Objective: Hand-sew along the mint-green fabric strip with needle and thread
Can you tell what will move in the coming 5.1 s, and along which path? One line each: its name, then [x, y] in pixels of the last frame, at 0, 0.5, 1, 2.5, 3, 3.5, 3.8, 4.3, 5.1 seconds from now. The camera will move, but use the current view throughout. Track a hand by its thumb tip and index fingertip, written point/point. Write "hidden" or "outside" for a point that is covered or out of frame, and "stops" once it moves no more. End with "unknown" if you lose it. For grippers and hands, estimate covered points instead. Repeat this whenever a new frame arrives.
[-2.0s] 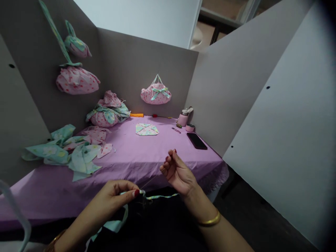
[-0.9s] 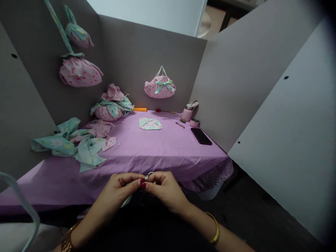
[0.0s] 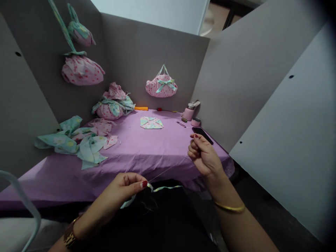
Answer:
mint-green fabric strip: [150, 186] [149, 192] [147, 183] [136, 177] [127, 173] [144, 182] [148, 185] [146, 181] [149, 184]
sewing needle with thread: [193, 138] [208, 138] [149, 184] hidden hidden [202, 158] [152, 187] stops
left hand: [150, 182]/[148, 187] [149, 187]/[147, 194] [148, 180]/[145, 187] [134, 175]/[135, 180] [124, 170]/[126, 174] [141, 179]/[143, 184] [146, 184]/[148, 189] [143, 181]/[146, 180] [146, 183]/[149, 187]
right hand: [194, 136]/[193, 138] [212, 129]/[213, 133] [153, 180]/[159, 177] unknown

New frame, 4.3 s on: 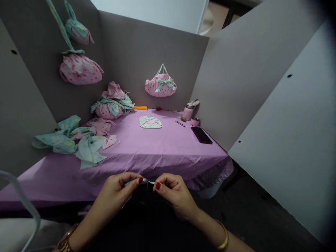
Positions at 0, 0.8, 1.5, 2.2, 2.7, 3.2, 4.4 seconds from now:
mint-green fabric strip: [145, 181] [148, 183] [150, 185] [151, 187] [150, 185] stops
sewing needle with thread: [154, 185] [152, 186] [156, 181] [156, 185] [159, 177] [150, 185] [150, 186]
left hand: [142, 180]/[146, 179] [146, 183]/[148, 186] [149, 186]/[151, 189] [149, 188]/[153, 189] [147, 186]/[150, 188] [147, 184]/[152, 184] [145, 185]/[152, 184]
right hand: [155, 184]/[156, 192] [152, 186]/[155, 190] [152, 186]/[154, 189] [154, 183]/[154, 185] [161, 177]/[157, 180] [154, 187]/[145, 187] [154, 187]/[145, 184]

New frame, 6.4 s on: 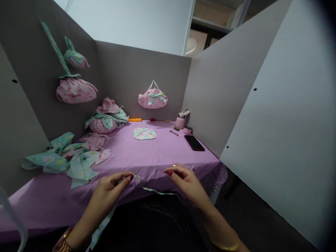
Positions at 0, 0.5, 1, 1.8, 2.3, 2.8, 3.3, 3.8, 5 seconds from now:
mint-green fabric strip: [136, 176] [145, 192] [140, 201] [140, 206] [144, 202] [141, 200] [141, 197] [140, 197] [128, 199]
sewing needle with thread: [165, 172] [159, 165] [210, 160] [154, 179] [170, 166] [145, 198] [144, 197] [143, 196] [139, 191]
left hand: [133, 177]/[135, 175] [143, 191]/[146, 194] [137, 198]/[135, 205] [138, 203]/[137, 210] [142, 201]/[142, 209] [141, 199]/[145, 203] [140, 199]/[144, 200] stops
right hand: [168, 172]/[164, 173] [159, 160]/[161, 163] [216, 147]/[214, 145] [156, 177]/[159, 180] [168, 165]/[169, 165] [143, 199]/[148, 205] [148, 200]/[139, 203] [147, 202]/[136, 200] [137, 189]/[133, 183]

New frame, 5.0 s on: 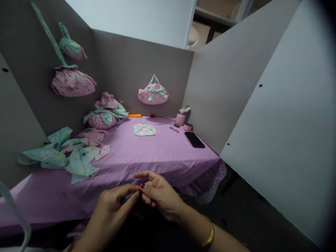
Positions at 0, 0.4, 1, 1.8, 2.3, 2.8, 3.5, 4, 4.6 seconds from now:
mint-green fabric strip: [130, 195] [133, 180] [128, 182] [121, 185] [144, 198] [143, 205] [143, 205] [141, 201] [141, 199]
sewing needle with thread: [141, 187] [175, 168] [203, 180] [175, 178] [146, 185] [183, 164] [150, 195] [152, 197] [146, 197]
left hand: [141, 194]/[148, 196] [129, 183]/[131, 180] unknown
right hand: [139, 186]/[135, 179] [174, 169]/[170, 160] [206, 176]/[203, 170] [174, 178]/[172, 178] [145, 183]/[145, 188] [184, 161]/[184, 163] [149, 194]/[151, 194] [155, 195]/[157, 203] [146, 196]/[148, 200]

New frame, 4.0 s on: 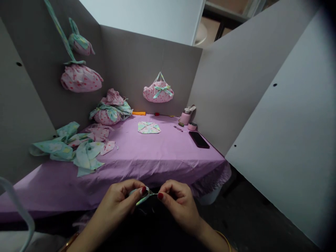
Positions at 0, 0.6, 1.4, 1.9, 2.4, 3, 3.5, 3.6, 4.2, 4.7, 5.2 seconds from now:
mint-green fabric strip: [145, 197] [145, 195] [142, 186] [137, 187] [137, 187] [136, 187] [127, 183] [128, 183] [126, 188] [143, 194] [144, 194]
sewing needle with thread: [155, 194] [150, 194] [143, 209] [146, 205] [148, 191] [147, 190] [168, 178] [183, 170] [259, 159] [146, 190] [158, 181]
left hand: [148, 188]/[149, 195] [146, 188]/[151, 190] [142, 179]/[143, 182] [136, 173]/[135, 177] [137, 174]/[136, 176] [137, 175]/[136, 178] [128, 169]/[127, 172] [129, 170]/[128, 173] [130, 177]/[129, 180] [143, 190]/[142, 196] [143, 188]/[143, 194]
right hand: [158, 192]/[160, 200] [150, 193]/[151, 196] [141, 216]/[146, 212] [145, 211]/[150, 213] [147, 194]/[147, 193] [148, 192]/[149, 196] [171, 179]/[171, 179] [185, 169]/[185, 170] [266, 156]/[275, 158] [145, 193]/[143, 199] [159, 178]/[158, 186]

